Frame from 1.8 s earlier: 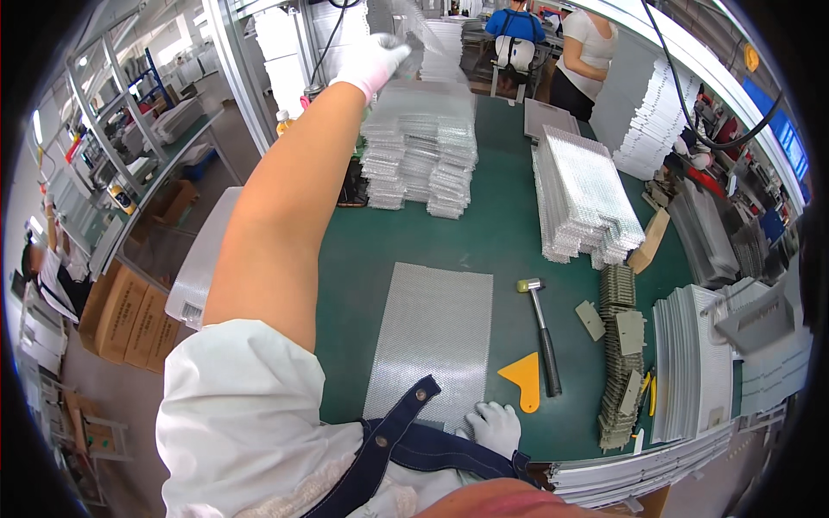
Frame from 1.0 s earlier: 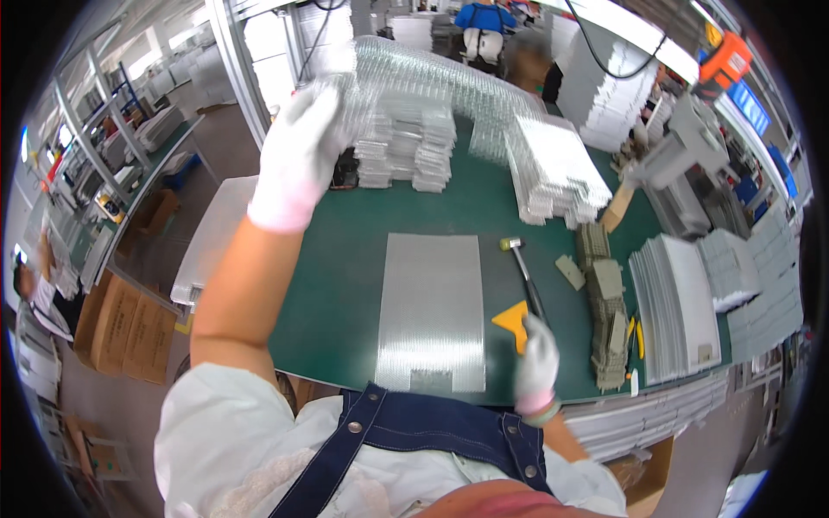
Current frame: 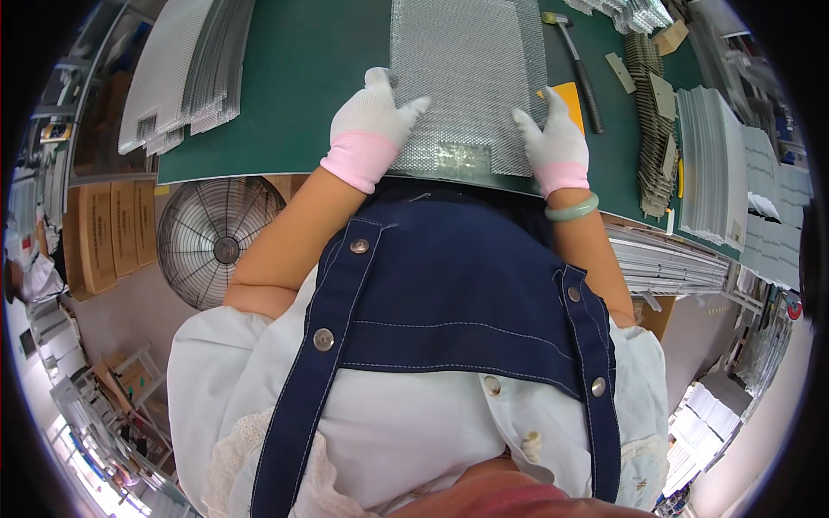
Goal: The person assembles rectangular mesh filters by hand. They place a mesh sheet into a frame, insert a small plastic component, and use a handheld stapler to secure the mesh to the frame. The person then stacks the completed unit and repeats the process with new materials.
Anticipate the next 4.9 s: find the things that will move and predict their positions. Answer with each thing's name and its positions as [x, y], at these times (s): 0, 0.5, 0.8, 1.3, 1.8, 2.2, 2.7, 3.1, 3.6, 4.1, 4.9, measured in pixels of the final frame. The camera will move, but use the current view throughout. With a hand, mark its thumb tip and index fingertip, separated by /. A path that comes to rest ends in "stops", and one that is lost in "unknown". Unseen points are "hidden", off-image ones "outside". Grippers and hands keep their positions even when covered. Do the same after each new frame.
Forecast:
notched metal mesh sheet: outside outside outside outside outside outside outside outside [487, 46] [464, 75] [460, 78]
left hand: [427, 102]/[379, 79] [427, 114]/[384, 99] [426, 114]/[384, 99] [425, 109]/[411, 69] [423, 132]/[403, 87] [428, 137]/[403, 98] [428, 135]/[400, 102] [467, 78]/[434, 42] [447, 87]/[429, 67] [428, 123]/[381, 98] [417, 117]/[373, 106]
right hand: [514, 111]/[550, 90] [504, 116]/[536, 98] [504, 117]/[536, 101] [503, 117]/[527, 86] [522, 59]/[529, 46] outside unknown

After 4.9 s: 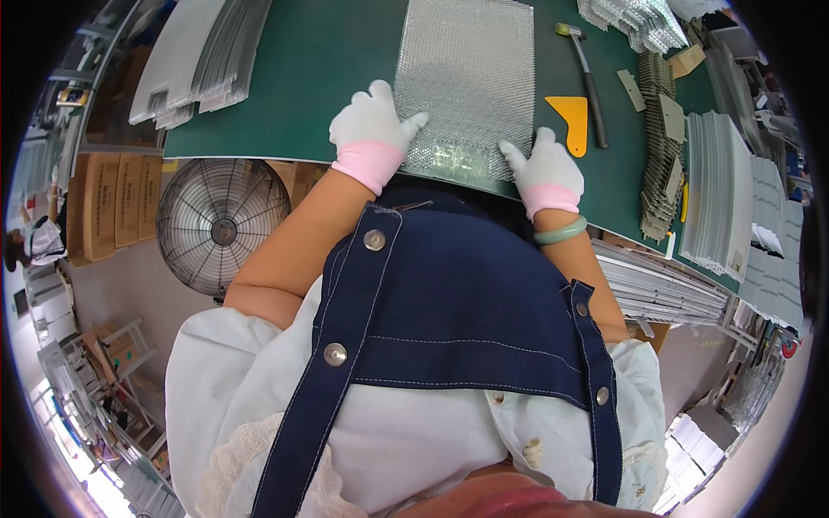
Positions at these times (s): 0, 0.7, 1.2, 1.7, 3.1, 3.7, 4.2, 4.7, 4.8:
notched metal mesh sheet: [466, 80] [468, 83] [473, 84] [492, 108] [462, 96] [453, 101] [453, 116] stops
gray-green plastic latch: hidden hidden hidden [670, 173] [684, 166] [463, 192] [456, 186] stops
left hand: [419, 115]/[377, 101] [426, 122]/[386, 100] [442, 194]/[421, 160] [437, 186]/[414, 170] [400, 148]/[422, 174] [414, 158]/[426, 162] [417, 168]/[429, 171] [427, 188]/[432, 191] [424, 189]/[432, 190]
right hand: [506, 144]/[542, 142] [507, 146]/[536, 137] [474, 200]/[494, 165] [655, 160]/[668, 176] [692, 144]/[701, 163] [475, 200]/[464, 189] [469, 194]/[461, 181] [498, 185]/[481, 179] [499, 188]/[482, 182]

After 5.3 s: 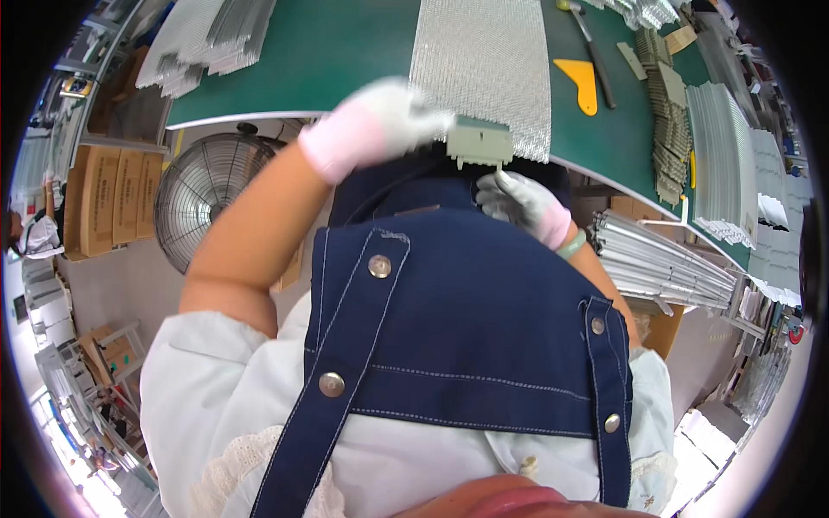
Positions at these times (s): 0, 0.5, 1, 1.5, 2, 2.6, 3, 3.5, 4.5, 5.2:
notched metal mesh sheet: [481, 65] [483, 58] [483, 62] [484, 62] [486, 83] [482, 51] [482, 51] [482, 51] [482, 51] [470, 75]
gray-green plastic latch: [479, 144] [480, 135] [486, 141] [488, 136] [496, 161] [485, 130] [485, 130] [485, 130] [485, 130] [477, 153]
aluminum frame strip: hidden hidden hidden hidden hidden hidden [617, 286] [610, 176] [471, 202] [465, 218]
left hand: [449, 124]/[421, 135] [477, 111]/[498, 72] [501, 120]/[505, 67] [470, 110]/[497, 71] [477, 126]/[504, 98] [459, 151]/[510, 125] [505, 158]/[536, 102] outside/[490, 68] [406, 100]/[380, 99] [407, 157]/[407, 162]
right hand: [498, 169]/[479, 183] [485, 132]/[469, 134] [492, 135]/[472, 141] [488, 133]/[472, 140] [498, 157]/[481, 156] [603, 227]/[604, 231] [612, 262]/[605, 270] [677, 254]/[666, 240] [546, 148]/[566, 117] [546, 168]/[537, 171]

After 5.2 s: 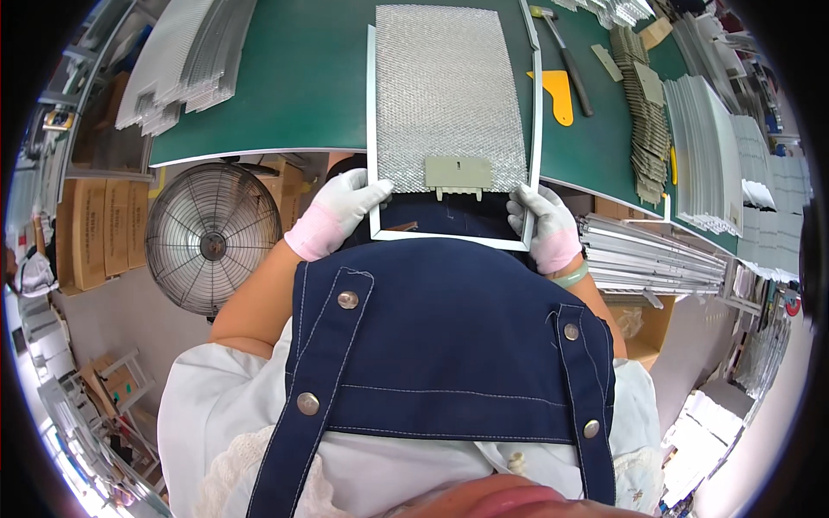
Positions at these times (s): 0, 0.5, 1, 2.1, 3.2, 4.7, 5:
notched metal mesh sheet: [447, 93] [442, 99] [447, 95] [450, 95] [452, 113] [453, 120] [455, 121]
aluminum frame strip: [449, 240] [441, 239] [436, 235] [440, 222] [439, 215] [444, 216] [446, 216]
left hand: [389, 185]/[389, 189] [378, 181]/[383, 191] [385, 172]/[386, 174] [380, 155]/[383, 153] [386, 156]/[389, 150] [392, 171]/[400, 167] [393, 155]/[396, 154]
right hand: [526, 185]/[518, 187] [518, 190]/[509, 196] [510, 194]/[503, 183] [504, 172]/[496, 166] [501, 187]/[501, 174] [504, 180]/[493, 174] [518, 176]/[507, 164]

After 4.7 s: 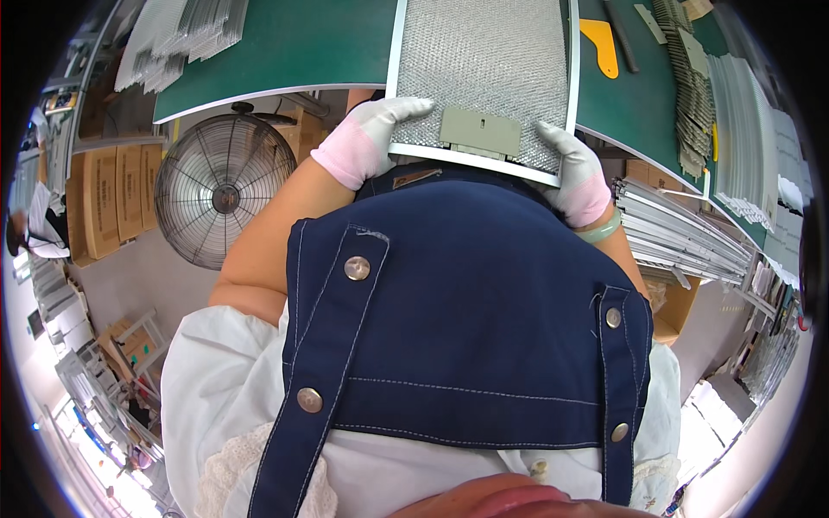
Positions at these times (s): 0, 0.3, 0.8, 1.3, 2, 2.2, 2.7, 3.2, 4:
notched metal mesh sheet: [484, 62] [486, 64] [490, 66] [488, 69] [487, 65] [488, 67] outside outside [544, 126]
gray-green plastic latch: [481, 131] [481, 132] [485, 135] [480, 138] [482, 148] [490, 154] [490, 165] [631, 169] [673, 211]
aluminum frame strip: [474, 161] [476, 161] [478, 164] [475, 162] [478, 173] [486, 182] [485, 190] [640, 194] [693, 232]
left hand: [417, 109]/[426, 105] [418, 92]/[422, 93] [439, 105]/[448, 94] [427, 100]/[433, 99] [425, 98]/[429, 94] [432, 113]/[442, 107] outside [414, 30]/[438, 4] [613, 63]/[582, 27]
right hand: [542, 127]/[529, 120] [557, 123]/[544, 111] [547, 127]/[540, 114] [548, 126]/[538, 115] [552, 129]/[538, 116] [566, 124]/[552, 113] [590, 147]/[580, 101] [685, 92]/[651, 57] [718, 120]/[710, 109]

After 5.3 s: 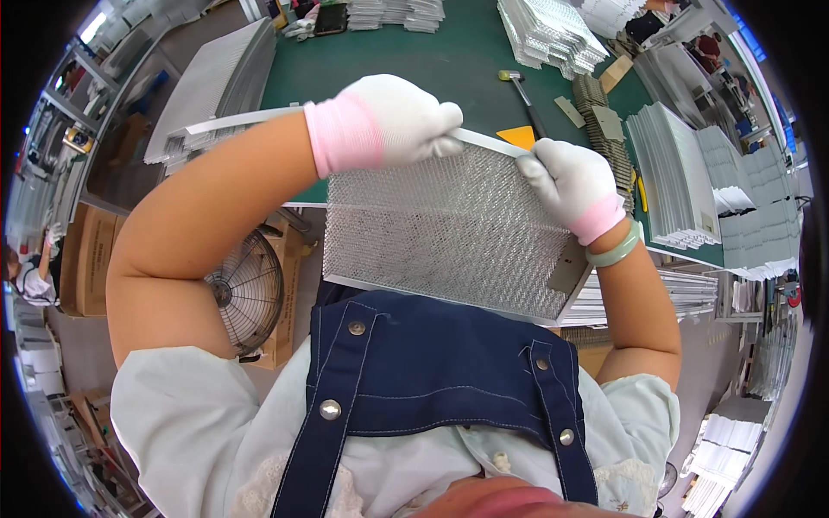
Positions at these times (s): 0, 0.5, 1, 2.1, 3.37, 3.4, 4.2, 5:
notched metal mesh sheet: [447, 227] [439, 232] [468, 204] [475, 285] [529, 98] [533, 95] [487, 67] [477, 64]
gray-green plastic latch: [566, 265] [559, 267] [566, 284] [451, 181] [457, 173] [459, 170] [466, 144] [469, 148]
aluminum frame strip: [579, 282] [573, 285] [577, 296] [449, 172] [454, 181] [455, 177] [463, 154] [469, 158]
left hand: [450, 149]/[432, 128] [395, 141]/[385, 139] [322, 225]/[308, 213] [412, 202]/[420, 188] [412, 166]/[409, 153] [412, 165]/[409, 152] outside [423, 12]/outside
right hand: [518, 161]/[541, 167] [505, 166]/[527, 173] [558, 178]/[564, 193] [499, 194]/[486, 181] [497, 187]/[498, 169] [497, 186]/[498, 169] [563, 51]/[582, 48] [563, 92]/[553, 94]

